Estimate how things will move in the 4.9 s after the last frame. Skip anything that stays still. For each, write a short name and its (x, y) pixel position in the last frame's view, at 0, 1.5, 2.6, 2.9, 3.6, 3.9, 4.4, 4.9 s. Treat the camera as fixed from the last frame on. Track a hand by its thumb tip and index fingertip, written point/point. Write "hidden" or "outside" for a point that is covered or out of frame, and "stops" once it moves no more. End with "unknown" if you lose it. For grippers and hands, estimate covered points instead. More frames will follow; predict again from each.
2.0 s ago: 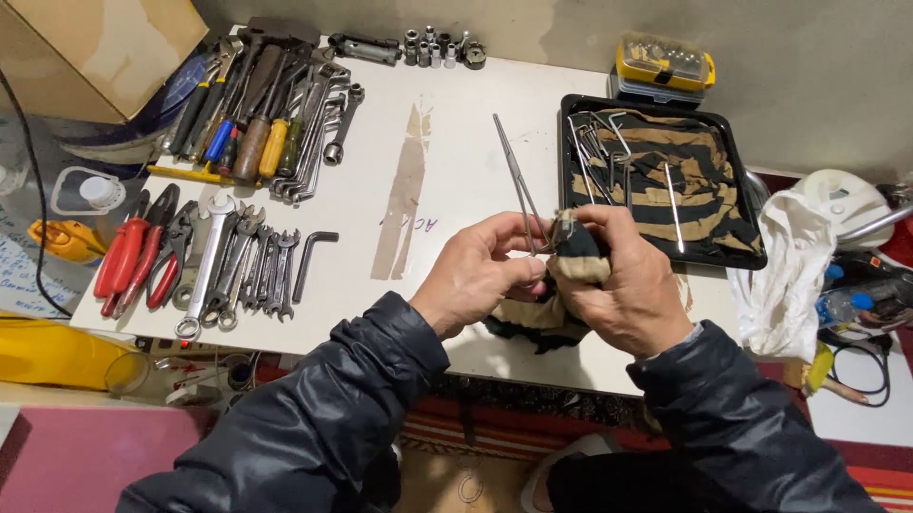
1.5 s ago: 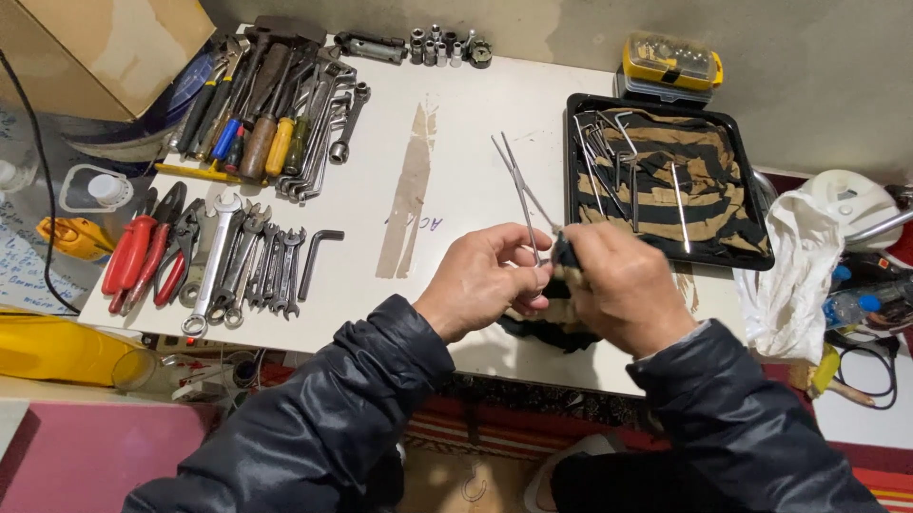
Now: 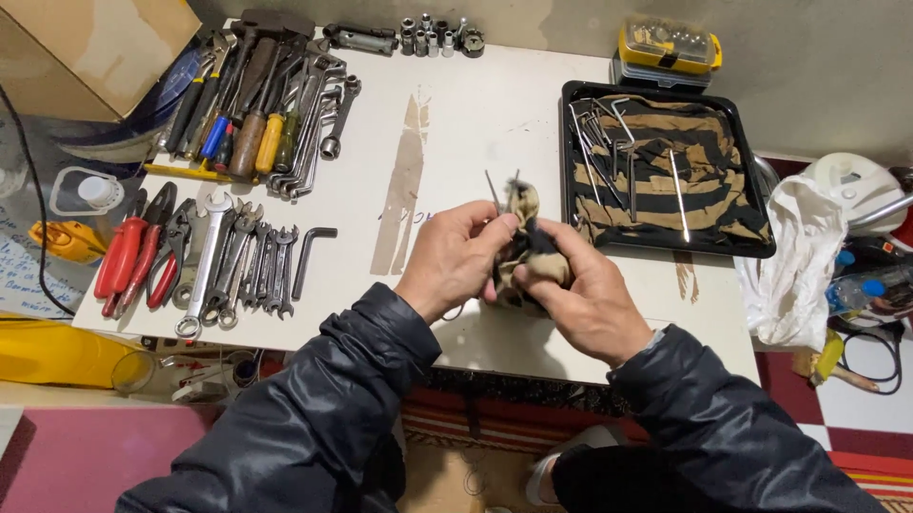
steel ring-handled forceps: (498, 222) (479, 224) (487, 218) (488, 223) (495, 207) (486, 210) (476, 199) (506, 218)
tan and black striped rag: (529, 256) (570, 246) (536, 279) (531, 289) (529, 260) (521, 257) (562, 249) (554, 279)
left hand: (518, 216)/(517, 243) (470, 183)/(484, 198) (486, 185)/(496, 193) (493, 192)/(502, 204) (489, 185)/(490, 189) (472, 188)/(476, 183) (458, 180)/(476, 174) (502, 208)/(506, 203)
right hand: (521, 268)/(517, 228) (628, 183)/(628, 191) (554, 241)/(552, 234) (519, 293)/(522, 263) (554, 248)/(555, 253) (535, 262)/(535, 252) (601, 197)/(589, 192) (573, 256)/(560, 243)

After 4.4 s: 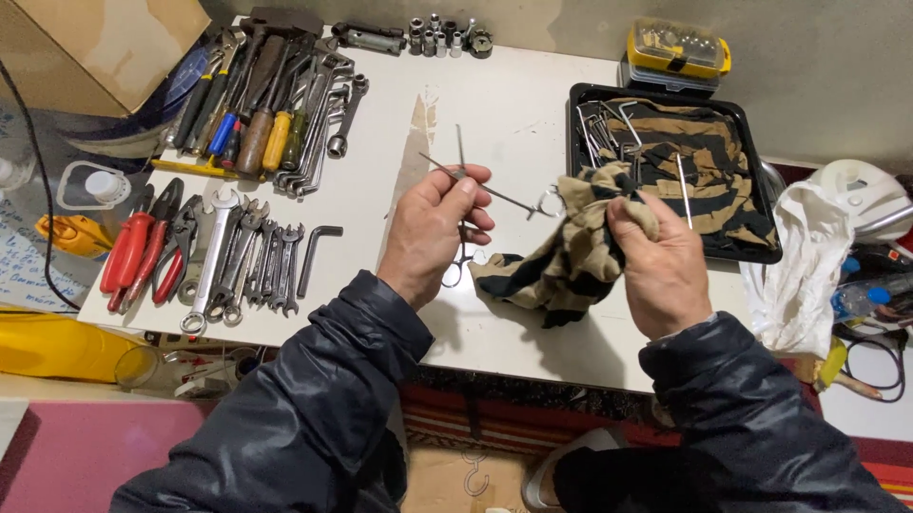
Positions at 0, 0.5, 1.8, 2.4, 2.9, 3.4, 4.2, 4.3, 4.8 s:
steel ring-handled forceps: (485, 200) (515, 219) (524, 208) (585, 220) (585, 214) (581, 205) (590, 213) (593, 199) (597, 197)
tan and black striped rag: (571, 251) (563, 281) (547, 300) (572, 284) (572, 285) (563, 272) (564, 285) (580, 270) (582, 272)
left hand: (468, 180)/(486, 174) (511, 209)/(515, 204) (516, 216)/(531, 217) (542, 253)/(539, 252) (533, 225)/(542, 235) (539, 223)/(547, 216) (548, 232)/(555, 225) (541, 215)/(554, 215) (540, 210)/(558, 225)
right hand: (612, 200)/(600, 195) (581, 258)/(569, 245) (547, 266)/(542, 273) (579, 209)/(590, 230) (571, 205)/(585, 229) (571, 234)/(573, 221) (555, 248)/(561, 244) (573, 229)/(581, 222) (582, 219)/(584, 213)

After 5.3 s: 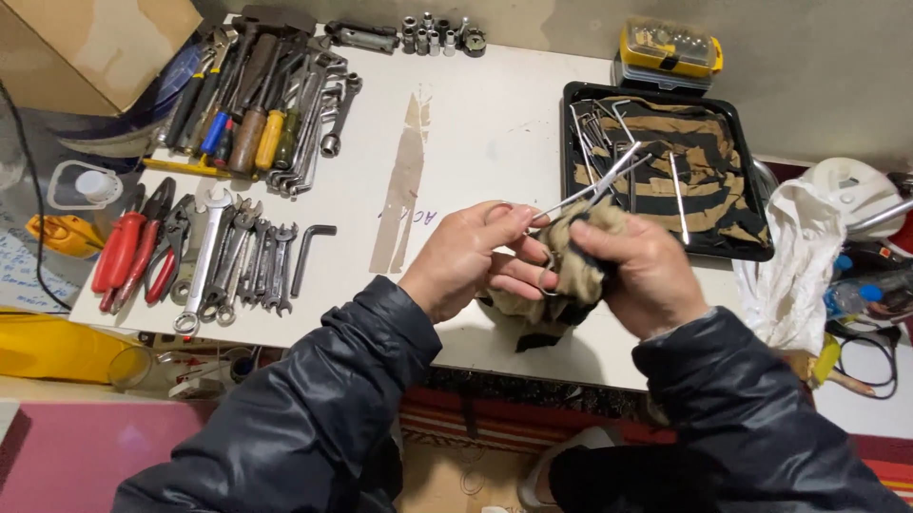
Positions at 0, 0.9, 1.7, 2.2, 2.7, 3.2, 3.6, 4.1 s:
steel ring-handled forceps: (585, 198) (583, 207) (578, 207) (572, 210) (593, 209) (589, 196) (597, 183) (596, 202)
tan and black striped rag: (568, 271) (554, 281) (575, 263) (558, 275) (559, 276) (580, 257) (563, 272) (572, 273)
left hand: (531, 209)/(547, 221) (529, 214)/(536, 221) (530, 218)/(542, 233) (527, 229)/(534, 220) (564, 261)/(527, 229) (554, 263)/(546, 260) (552, 261)/(544, 254) (549, 265)/(552, 258)
right hand: (570, 229)/(568, 224) (544, 243)/(553, 243) (580, 205)/(587, 210) (573, 216)/(569, 216) (577, 218)/(577, 219) (600, 190)/(603, 202) (558, 225)/(567, 238) (569, 222)/(573, 229)

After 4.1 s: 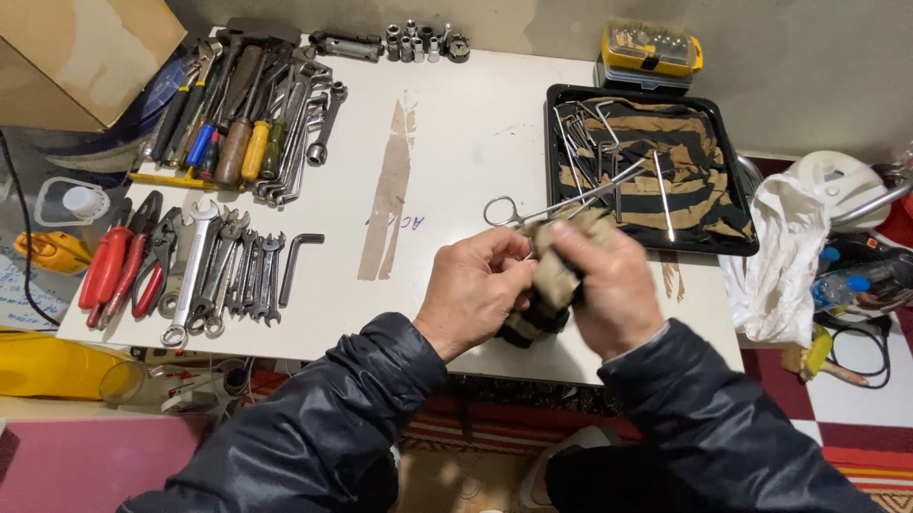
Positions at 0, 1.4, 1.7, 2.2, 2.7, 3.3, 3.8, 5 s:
steel ring-handled forceps: (576, 202) (576, 209) (576, 203) (566, 199) (567, 198) (577, 200) (579, 195) (558, 207)
tan and black striped rag: (555, 274) (565, 267) (552, 278) (548, 280) (553, 277) (572, 258) (539, 274) (550, 263)
left hand: (533, 266)/(535, 259) (522, 268)/(547, 197) (520, 265)/(539, 206) (541, 280)/(530, 215) (541, 276)/(533, 239) (544, 277)/(547, 256) (508, 221)/(470, 196) (514, 247)/(522, 249)
right hand: (550, 223)/(554, 230) (579, 198)/(588, 213) (539, 230)/(549, 235) (538, 234)/(547, 239) (550, 222)/(553, 230) (573, 212)/(582, 229) (555, 238)/(555, 236) (572, 209)/(580, 231)

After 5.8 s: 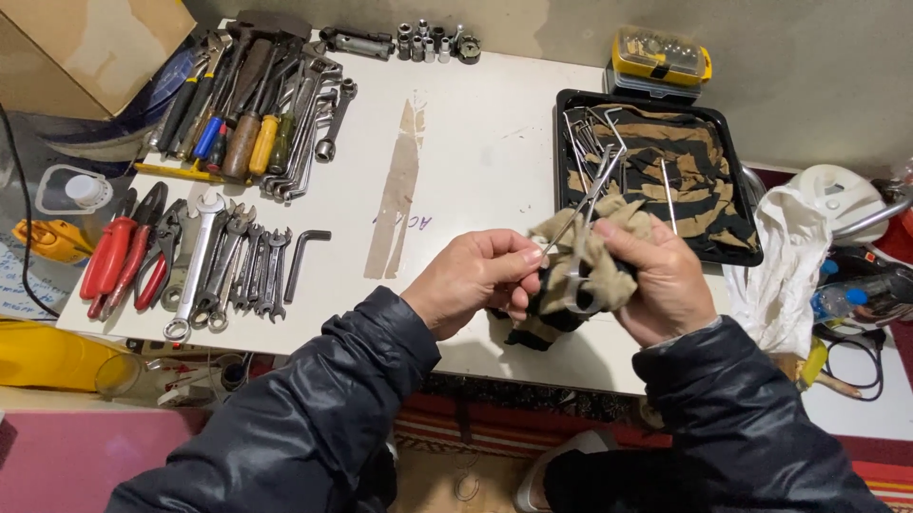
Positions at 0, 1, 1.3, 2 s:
steel ring-handled forceps: (585, 212) (513, 218) (541, 205) (575, 229)
tan and black striped rag: (578, 271) (548, 270) (540, 263) (553, 265)
left hand: (538, 253)/(543, 262) (477, 233)/(469, 245) (507, 233)/(512, 240) (533, 265)/(522, 276)
right hand: (596, 219)/(604, 222) (625, 195)/(598, 204) (555, 230)/(562, 209) (575, 216)/(575, 220)

